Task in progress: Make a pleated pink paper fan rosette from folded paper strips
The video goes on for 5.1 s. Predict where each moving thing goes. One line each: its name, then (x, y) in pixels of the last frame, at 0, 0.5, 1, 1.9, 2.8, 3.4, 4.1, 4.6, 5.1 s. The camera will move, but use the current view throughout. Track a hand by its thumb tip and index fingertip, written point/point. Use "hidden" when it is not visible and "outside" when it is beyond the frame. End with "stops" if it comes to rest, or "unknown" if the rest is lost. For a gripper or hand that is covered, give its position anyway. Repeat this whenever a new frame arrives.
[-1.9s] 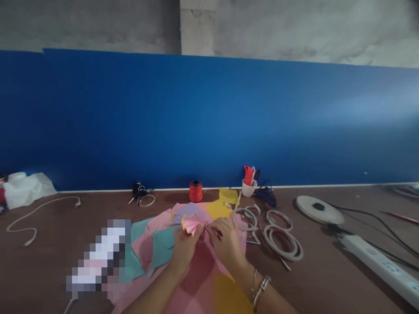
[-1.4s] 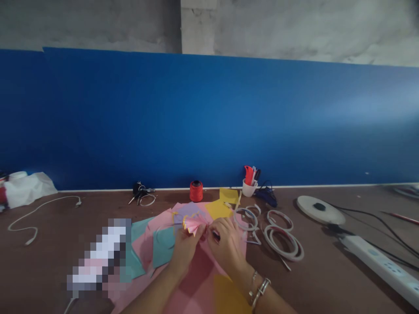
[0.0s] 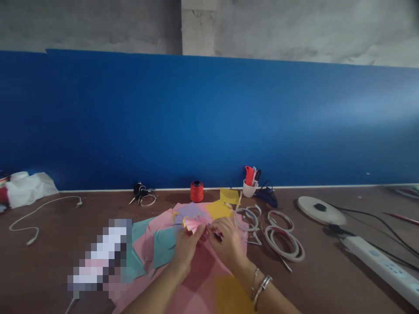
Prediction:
pleated pink paper fan: (192, 224) (188, 221) (178, 216) (181, 215) (188, 213) (178, 209) stops
black-handled scissors: (216, 234) (216, 234) (216, 234) (216, 234) (215, 231) (219, 224) (232, 218) (232, 218) hidden
pink paper sheet: (200, 267) (200, 267) (200, 267) (200, 267) (200, 267) (200, 267) (208, 259) (236, 237) (215, 254)
left hand: (206, 224)/(204, 233) (201, 220)/(200, 228) (189, 214)/(189, 216) (192, 215)/(189, 229) (194, 218)/(195, 221) (199, 262)/(205, 265) (210, 242)/(217, 231) (189, 235)/(196, 226) (199, 229)/(200, 218)
right hand: (212, 229)/(210, 235) (223, 222)/(221, 226) (232, 213)/(233, 222) (236, 220)/(230, 225) (217, 238)/(217, 237) (220, 233)/(212, 231) (225, 238)/(217, 239) (243, 213)/(245, 220) (242, 221)/(240, 227)

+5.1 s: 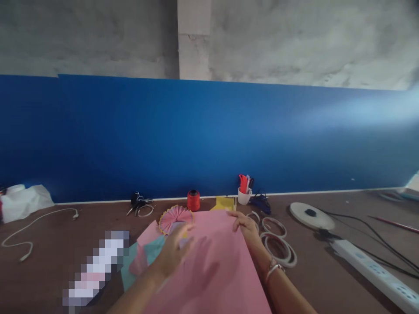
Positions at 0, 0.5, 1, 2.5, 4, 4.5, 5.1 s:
pink paper sheet: (211, 260) (217, 259) (216, 254) stops
left hand: (195, 236)/(197, 225) outside/(221, 278) (220, 309)/(219, 303) (194, 293)/(196, 304) (191, 301)/(198, 307) (199, 311)/(229, 308) (186, 312)/(197, 312)
right hand: (237, 227)/(235, 233) (240, 222)/(230, 217) outside (255, 300)/(254, 308) (251, 299)/(250, 307) (244, 313)/(229, 307) outside/(251, 305)

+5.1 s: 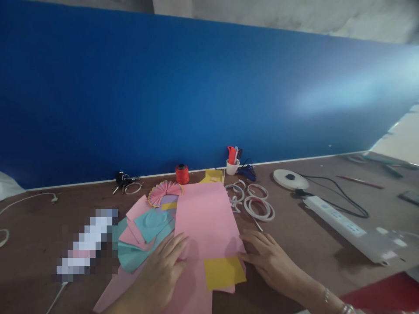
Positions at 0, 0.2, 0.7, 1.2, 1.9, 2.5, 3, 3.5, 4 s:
left hand: (177, 266)/(188, 265) (164, 270)/(179, 264) (190, 266)/(193, 272) (188, 250)/(190, 263) (188, 253)/(190, 264) (181, 253)/(187, 260) (181, 252)/(188, 254) (193, 259)/(211, 253) (168, 267)/(181, 266)
right hand: (257, 257)/(234, 254) (263, 260)/(238, 255) (247, 253)/(245, 260) (245, 245)/(243, 253) (226, 253)/(227, 258) (239, 244)/(241, 254) (239, 246)/(236, 248) (233, 257)/(223, 255) (251, 255)/(243, 257)

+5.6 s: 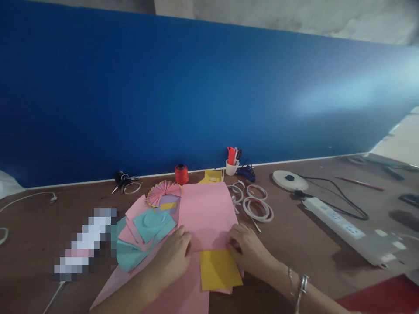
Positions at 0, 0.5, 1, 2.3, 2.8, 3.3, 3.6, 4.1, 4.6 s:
left hand: (184, 244)/(189, 250) (202, 256)/(208, 250) (170, 262)/(181, 264) (183, 245)/(203, 240) (192, 250)/(207, 247) (196, 254)/(205, 248) (177, 258)/(185, 257) (186, 252)/(191, 255) (189, 236)/(195, 243)
right hand: (233, 242)/(232, 248) (222, 254)/(215, 250) (251, 253)/(239, 251) (244, 241)/(240, 244) (244, 237)/(241, 244) (219, 258)/(212, 253) (239, 251)/(230, 251) (233, 246)/(231, 252) (231, 235)/(227, 242)

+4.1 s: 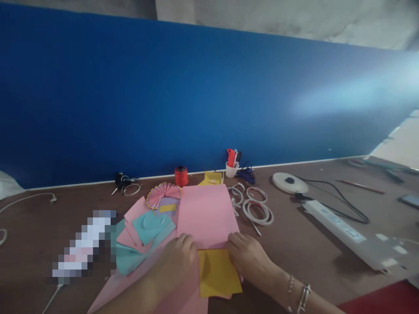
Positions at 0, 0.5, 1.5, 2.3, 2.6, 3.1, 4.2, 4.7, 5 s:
left hand: (185, 255)/(190, 258) (188, 238)/(195, 246) (178, 261)/(188, 254) (181, 240)/(190, 248) (192, 256)/(203, 245) (191, 256)/(198, 249) (190, 265)/(200, 245) (184, 266)/(200, 246) (181, 260)/(186, 258)
right hand: (233, 249)/(230, 255) (230, 238)/(226, 245) (236, 260)/(229, 252) (231, 241)/(227, 247) (226, 250)/(221, 252) (224, 254)/(222, 255) (220, 260)/(209, 245) (235, 259)/(221, 245) (242, 252)/(237, 251)

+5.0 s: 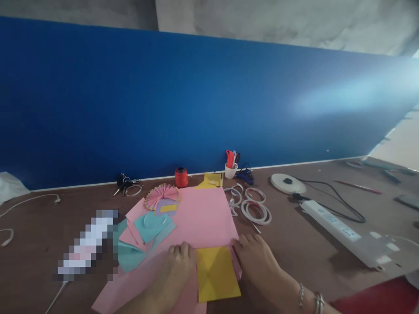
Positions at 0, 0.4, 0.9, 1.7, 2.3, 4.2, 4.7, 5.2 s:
black-handled scissors: hidden hidden hidden hidden hidden (211, 199) (217, 202) (233, 185)
pink paper sheet: (204, 217) (204, 218) (204, 216) (204, 216) (207, 208) (168, 187) (185, 204) (181, 178)
left hand: (181, 259)/(186, 257) (179, 255)/(186, 255) (181, 242)/(187, 248) (168, 257)/(178, 253) (189, 242)/(194, 242) (158, 207)/(159, 209) (170, 213)/(167, 212) (161, 187)/(163, 190)
right hand: (240, 251)/(236, 250) (222, 251)/(224, 252) (223, 236)/(221, 240) (235, 250)/(230, 246) (237, 231)/(234, 236) (220, 219)/(214, 221) (220, 201)/(215, 199) (232, 191)/(230, 187)

